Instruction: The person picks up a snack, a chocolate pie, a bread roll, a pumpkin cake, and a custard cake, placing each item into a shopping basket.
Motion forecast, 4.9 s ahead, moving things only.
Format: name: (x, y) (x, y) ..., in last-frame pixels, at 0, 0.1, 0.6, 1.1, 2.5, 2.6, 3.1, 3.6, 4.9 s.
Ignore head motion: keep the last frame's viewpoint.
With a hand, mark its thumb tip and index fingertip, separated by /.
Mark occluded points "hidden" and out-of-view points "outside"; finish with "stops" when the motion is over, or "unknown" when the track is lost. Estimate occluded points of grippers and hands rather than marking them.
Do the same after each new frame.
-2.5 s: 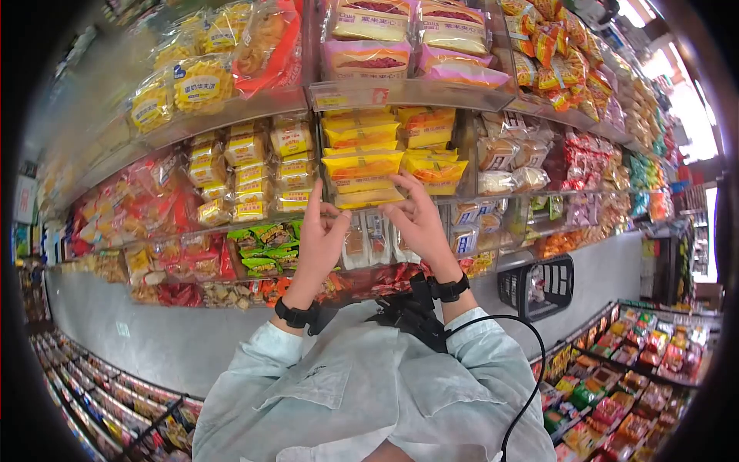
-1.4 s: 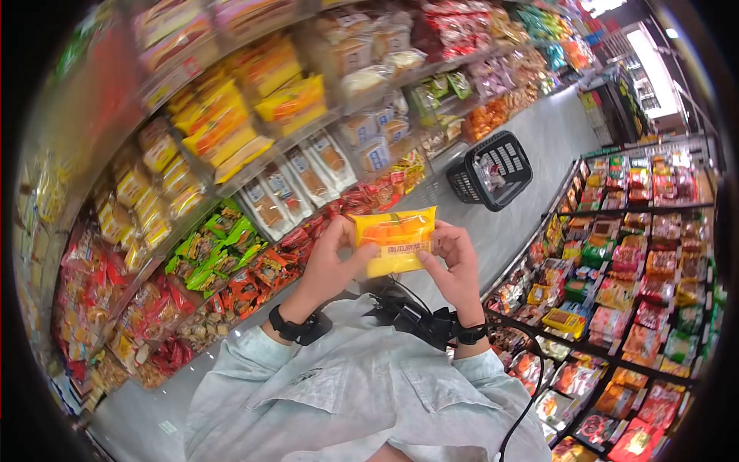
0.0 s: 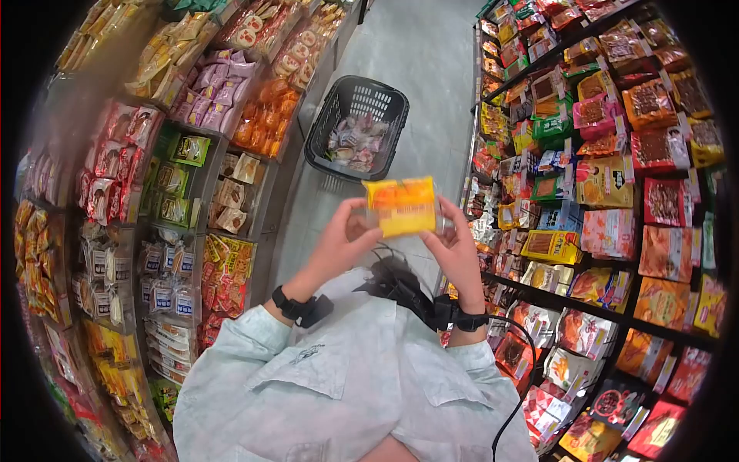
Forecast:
yellow pumpkin cake packet: (401, 207) (396, 157) hidden hidden hidden hidden hidden hidden hidden
yellow pumpkin cake packet: (121, 345) (121, 345) (121, 345) (121, 345) (121, 345) (121, 345) (121, 345) (119, 342) (361, 278)
left hand: (377, 236)/(369, 204) (376, 205)/(364, 163) (371, 131)/(371, 127) (340, 172)/(340, 169) (200, 362)/(200, 356) (192, 356)/(192, 351) (143, 370)/(139, 367) (119, 357)/(112, 355) (351, 278)/(346, 268)
right hand: (423, 236)/(438, 201) (431, 203)/(450, 171) (419, 99)/(412, 91) (360, 132)/(348, 129) (172, 340)/(172, 339) (167, 337)/(167, 337) (157, 333)/(156, 330) (178, 339)/(176, 332) (387, 274)/(387, 252)

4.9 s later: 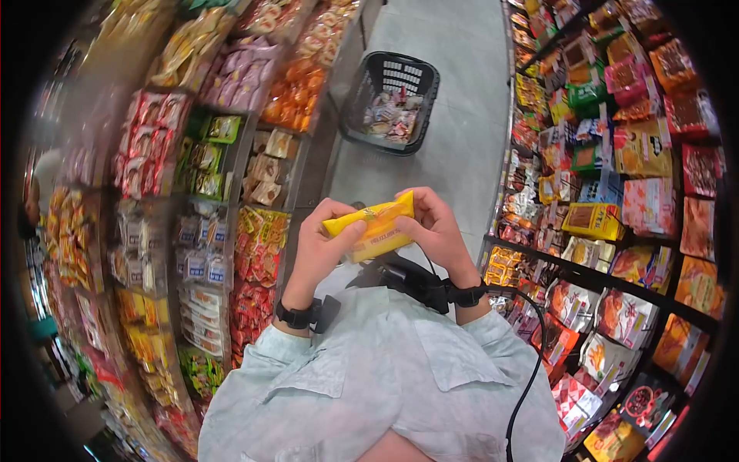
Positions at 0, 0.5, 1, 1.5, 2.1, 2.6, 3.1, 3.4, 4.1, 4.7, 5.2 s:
yellow pumpkin cake packet: (373, 229) (425, 131) (400, 44) hidden hidden hidden hidden hidden hidden hidden hidden
left hand: (360, 226)/(357, 217) (405, 128)/(406, 128) (379, 63)/(371, 62) (410, 75)/(409, 77) (405, 168)/(402, 166) (364, 328)/(362, 322) (324, 357)/(324, 351) (294, 373)/(294, 368) (274, 412)/(274, 407) (218, 398)/(215, 394) (169, 366)/(165, 364)
right hand: (397, 222)/(398, 200) (448, 134)/(454, 120) (452, 61)/(446, 57) (446, 24)/(437, 23) (430, 80)/(418, 80) (377, 246)/(365, 246) (271, 293)/(270, 295) (231, 314)/(230, 315) (214, 372)/(215, 371) (178, 357)/(169, 349) (160, 347)/(154, 338)

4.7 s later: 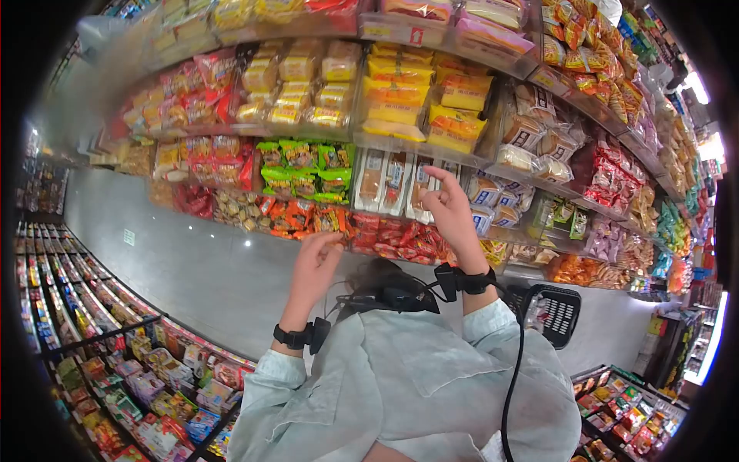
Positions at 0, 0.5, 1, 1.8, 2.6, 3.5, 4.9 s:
yellow pumpkin cake packet: (393, 131) (393, 131) (398, 142) (384, 337) (486, 431) (564, 399) (536, 306)
left hand: (339, 250)/(336, 236) (374, 144)/(361, 123) (358, 144)/(358, 139) (367, 341)/(378, 329) (480, 440)/(485, 430) (565, 404)/(565, 398) (585, 377)/(581, 376)
right hand: (422, 195)/(426, 171) (424, 148)/(429, 131) (451, 148)/(448, 141) (401, 356)/(423, 340) (490, 446)/(497, 439) (561, 415)/(563, 409) (593, 373)/(594, 368)

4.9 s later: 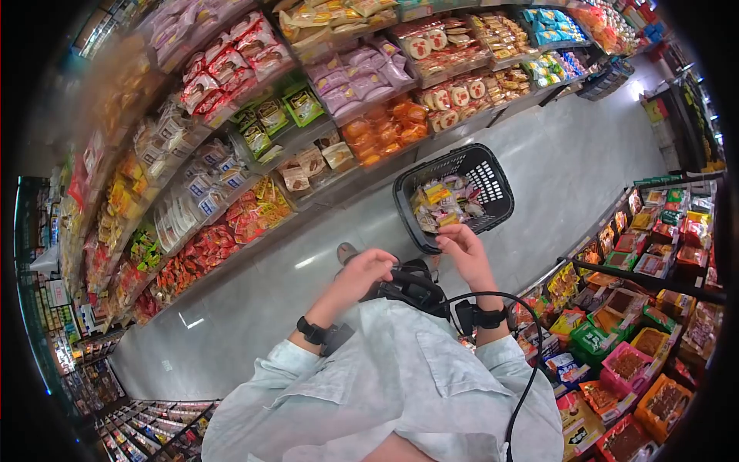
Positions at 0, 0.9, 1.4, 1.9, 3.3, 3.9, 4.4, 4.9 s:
cream and orange custard cake packet: hidden (308, 19) (308, 19) (310, 15) (322, 224) (448, 222) stops
left hand: (388, 263)/(394, 262) (230, 239)/(236, 237) (238, 153)/(244, 152) (260, 120)/(265, 121) (310, 234)/(315, 220) (419, 284)/(421, 271) (375, 281)/(379, 271) (284, 259)/(289, 251)
right hand: (441, 241)/(440, 232) (269, 179)/(270, 175) (307, 47)/(310, 40) (324, 33)/(324, 27) (350, 245)/(350, 225) (476, 280)/(475, 267) (415, 271)/(410, 257) (338, 248)/(335, 236)

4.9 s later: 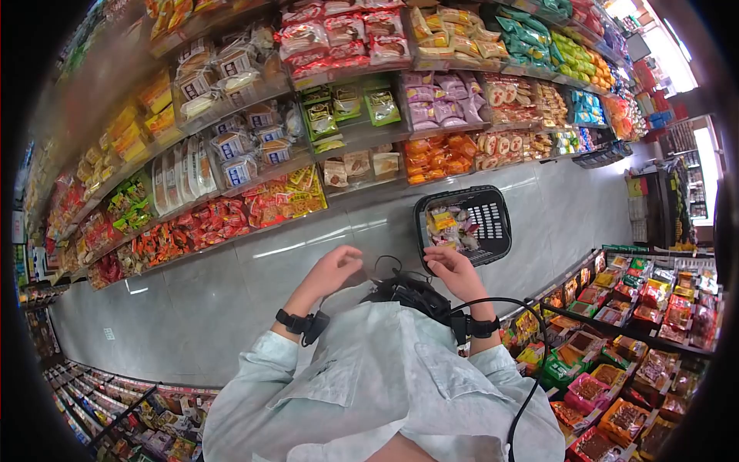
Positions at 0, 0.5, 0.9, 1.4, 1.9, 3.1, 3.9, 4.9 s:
small purple cake packet: hidden hidden hidden (439, 103) (441, 104) (425, 256) hidden hidden
left hand: (358, 263)/(359, 256) (315, 244)/(319, 242) (335, 184)/(335, 182) (374, 144)/(372, 146) (370, 144)/(368, 145) (415, 266)/(412, 250) (492, 302)/(490, 287) (351, 262)/(352, 254)
right hand: (432, 265)/(427, 252) (406, 211)/(402, 203) (421, 142)/(418, 138) (434, 119)/(430, 100) (432, 109)/(437, 99) (444, 264)/(447, 258) (510, 294)/(507, 286) (434, 246)/(433, 239)

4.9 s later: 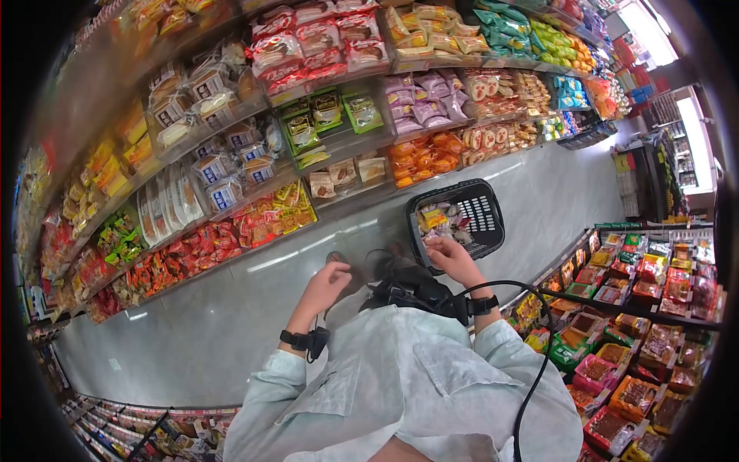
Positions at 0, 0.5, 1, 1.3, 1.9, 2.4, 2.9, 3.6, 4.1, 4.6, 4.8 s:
small purple cake packet: hidden hidden (422, 90) (422, 89) (419, 104) (400, 228) (458, 285) (454, 237) stops
left hand: (348, 277)/(348, 269) (335, 230)/(335, 225) (364, 162)/(359, 162) (372, 151)/(366, 151) (370, 178)/(365, 174) (377, 239)/(379, 235) (437, 288)/(431, 289) (525, 306)/(522, 288) (500, 327)/(497, 317) (412, 349)/(412, 337) (360, 361)/(359, 347)
right hand: (430, 253)/(428, 245) (404, 186)/(402, 176) (416, 94)/(417, 86) (414, 90)/(413, 85) (425, 113)/(435, 113) (429, 244)/(447, 239) (476, 300)/(488, 303) (546, 302)/(549, 293) (531, 305)/(530, 300) (448, 326)/(448, 321) (385, 341)/(382, 335)

